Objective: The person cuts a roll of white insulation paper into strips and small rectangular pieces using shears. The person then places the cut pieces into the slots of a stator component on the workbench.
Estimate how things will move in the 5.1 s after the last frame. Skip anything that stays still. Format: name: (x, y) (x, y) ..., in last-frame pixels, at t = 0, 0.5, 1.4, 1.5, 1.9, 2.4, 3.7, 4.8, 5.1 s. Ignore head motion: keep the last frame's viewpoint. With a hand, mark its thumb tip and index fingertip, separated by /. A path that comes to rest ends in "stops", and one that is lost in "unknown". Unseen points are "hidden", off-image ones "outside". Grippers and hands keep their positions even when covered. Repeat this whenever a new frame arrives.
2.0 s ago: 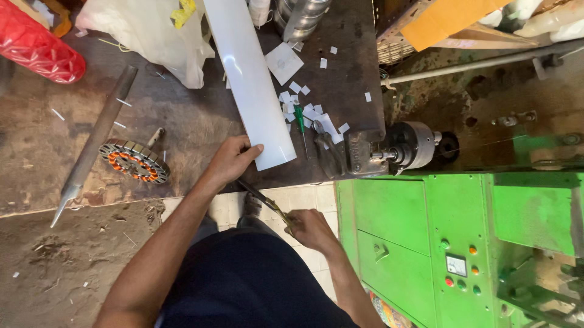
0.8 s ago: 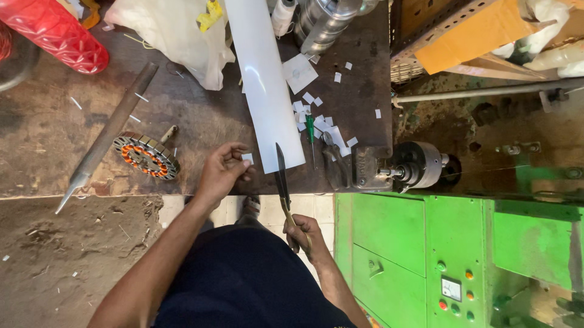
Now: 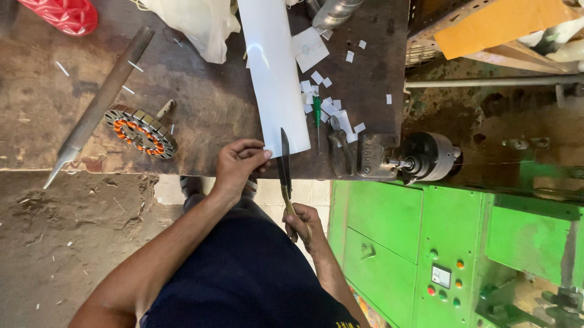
roll of white insulation paper: (274, 73) (278, 76) (277, 86) (279, 87) (280, 93) (278, 96) (280, 98) (274, 72) (273, 72)
small white paper template piece: (270, 151) (252, 148) (273, 151) (273, 150) (273, 150) (272, 151) (271, 151) (272, 141) hidden
left hand: (267, 153)/(265, 147) (252, 151)/(255, 140) (268, 155)/(268, 148) (268, 155)/(268, 148) (268, 156)/(269, 149) (267, 156)/(267, 150) (267, 155)/(266, 149) (271, 147)/(267, 139) (273, 134)/(264, 134)
right hand: (287, 214)/(285, 222) (287, 214)/(286, 222) (285, 216)/(284, 225) (285, 216)/(284, 224) (284, 217)/(283, 225) (284, 218)/(284, 226) (273, 221)/(281, 226) stops

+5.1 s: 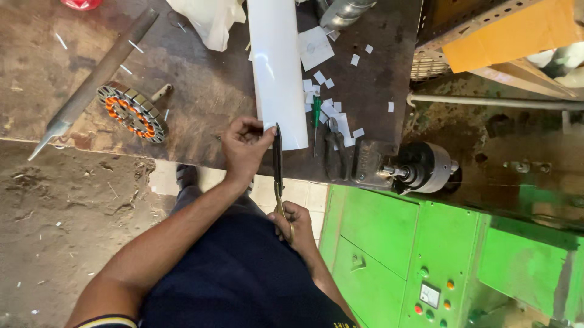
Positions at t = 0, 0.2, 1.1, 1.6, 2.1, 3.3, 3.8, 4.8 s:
brass-handled shears: (278, 183) (279, 184) (278, 167) (280, 166) (274, 171) (271, 148) (271, 149) (264, 121)
roll of white insulation paper: (277, 66) (273, 69) (275, 71) (271, 70) (269, 63) (272, 64) (269, 63) (266, 40)
left hand: (273, 127)/(264, 127) (272, 128)/(264, 124) (270, 130)/(266, 129) (267, 142)/(265, 133) (262, 115)/(254, 96) (262, 115)/(255, 97) (261, 115)/(253, 97) (250, 74)/(245, 53)
right hand: (269, 213)/(275, 220) (272, 212)/(275, 221) (265, 195)/(269, 201) (268, 198)/(272, 204) (266, 199)/(268, 207) (272, 177)/(268, 186) (259, 178)/(265, 187) (257, 148)/(259, 162)

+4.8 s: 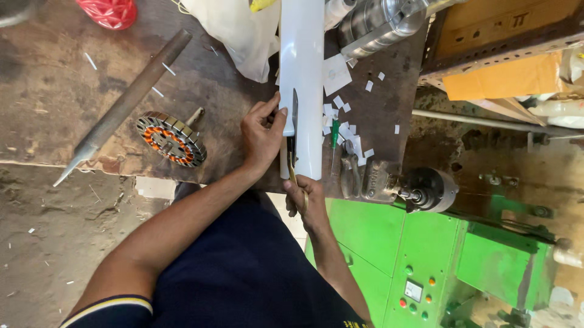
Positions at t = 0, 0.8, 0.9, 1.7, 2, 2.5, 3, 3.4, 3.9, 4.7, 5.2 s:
brass-handled shears: (292, 153) (297, 145) (295, 145) (284, 131) (282, 134) (286, 131) (287, 113) (283, 125) (285, 108) (286, 62) (282, 56)
roll of white insulation paper: (302, 80) (304, 77) (304, 76) (297, 69) (297, 70) (298, 67) (294, 76) (288, 77) (284, 89) (277, 117) (275, 118)
long white paper strip: hidden hidden hidden hidden hidden hidden hidden hidden (292, 101) (300, 85) (294, 83)
left hand: (284, 110)/(280, 91) (287, 115)/(282, 95) (287, 114)/(283, 95) (282, 89)/(274, 70) (284, 92)/(276, 71) (283, 82)/(274, 62) (280, 72)/(272, 52) (276, 50)/(266, 27) (278, 44)/(270, 20) (274, 17)/outside (273, 12)/outside
right hand: (285, 180)/(285, 192) (289, 180)/(290, 192) (286, 180)/(290, 192) (311, 184)/(284, 172) (305, 191)/(282, 174) (297, 192)/(285, 176) (321, 160)/(289, 157) (300, 184)/(289, 172) (298, 156)/(285, 144) (302, 120)/(284, 114) (293, 115)/(285, 107)

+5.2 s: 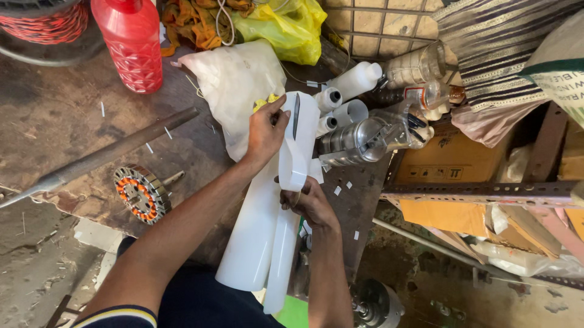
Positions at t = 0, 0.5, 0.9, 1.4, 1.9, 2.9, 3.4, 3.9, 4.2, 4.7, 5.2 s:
brass-handled shears: (293, 153) (313, 167) (314, 119) (309, 95) (328, 214) (313, 253) (313, 253) (313, 253) (313, 253) (298, 240) (298, 248)
roll of white insulation paper: (269, 191) (278, 178) (286, 182) (274, 182) (291, 180) (337, 175) (295, 33) stops
long white paper strip: (292, 166) (266, 162) (261, 195) (235, 225) (228, 212) (224, 206) (208, 211) (212, 248) (249, 265) (256, 225) (261, 223)
left hand: (289, 111)/(285, 93) (289, 124)/(290, 105) (267, 188)/(274, 172) (237, 222)/(245, 207) (226, 214)/(235, 197) (198, 217)/(208, 196) (150, 222)/(159, 203) (129, 302)/(138, 295) (121, 311)/(133, 305) (169, 275)/(184, 265) (190, 258)/(189, 246)
right hand: (286, 193)/(280, 183) (328, 199)/(298, 199) (334, 137)/(296, 145) (329, 108)/(292, 120) (311, 230)/(309, 233) (348, 293)/(340, 262) (354, 129)/(336, 108) (207, 229)/(212, 210) (323, 208)/(335, 196) (283, 260)/(288, 248) (285, 253)/(290, 258)

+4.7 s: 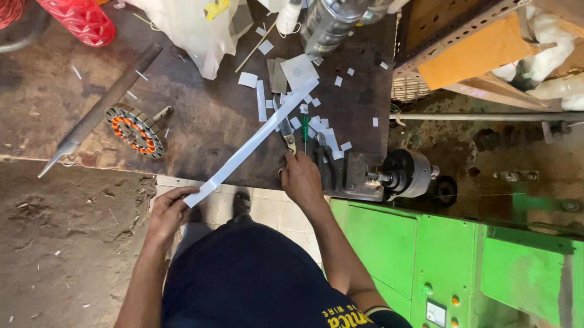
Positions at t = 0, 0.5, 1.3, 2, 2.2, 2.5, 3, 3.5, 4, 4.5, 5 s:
brass-handled shears: (289, 140) (298, 152) (243, 196) (243, 201) (247, 199) (249, 199) (252, 204) (263, 218) (254, 225) stops
long white paper strip: (253, 142) (249, 132) (257, 146) (257, 146) (257, 146) (265, 141) (276, 135) (284, 133) (289, 133) (293, 133) (296, 132)
small white paper template piece: hidden hidden hidden (175, 215) (182, 202) (192, 180) (202, 180) (208, 180) (210, 180) stops
left hand: (187, 203)/(198, 193) (192, 179)/(190, 169) (166, 220)/(164, 196) (172, 207)/(169, 204) (178, 196)/(174, 196) (188, 183)/(187, 177) (202, 182)/(199, 177) (206, 182)/(204, 177) (210, 182)/(206, 177) (213, 184)/(210, 179) (214, 184)/(211, 179)
right hand: (286, 169)/(287, 156) (290, 165)/(297, 170) (248, 216)/(255, 223) (247, 220)/(256, 227) (250, 219)/(259, 227) (250, 221)/(257, 229) (252, 226)/(257, 233) (273, 243)/(268, 249) (264, 246)/(265, 251) (258, 242)/(261, 247) (252, 246)/(263, 249)

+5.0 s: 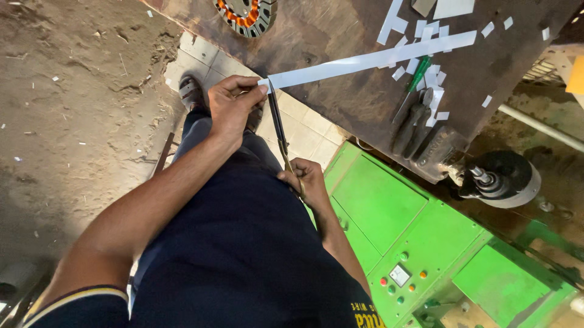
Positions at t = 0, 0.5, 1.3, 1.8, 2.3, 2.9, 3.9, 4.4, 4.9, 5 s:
brass-handled shears: (283, 146) (338, 116) (369, 33) (369, 33) (369, 33) (369, 33) (336, 38) (340, 75) (286, 101) (286, 103)
long white paper strip: (369, 61) (382, 30) (382, 30) (382, 30) (382, 30) (382, 30) (382, 30) (343, 36) (338, 28) (340, 22)
stator with copper windings: (245, 12) (245, 12) outside outside outside outside outside stops
small white paper template piece: (265, 86) (278, 42) hidden hidden hidden hidden hidden hidden hidden hidden
small white cut paper piece: hidden (264, 53) (258, 35) outside outside outside outside (234, 43) stops
left hand: (265, 88)/(262, 81) (262, 55)/(265, 45) outside outside outside outside outside (225, 86)/(240, 42) (221, 45)/(219, 34) (226, 45)/(222, 33)
right hand: (279, 173)/(287, 179) (322, 139)/(328, 145) (256, 65)/(249, 34) outside outside outside (331, 65)/(340, 44) (332, 92)/(336, 110) (285, 121)/(290, 136) (284, 122)/(288, 136)

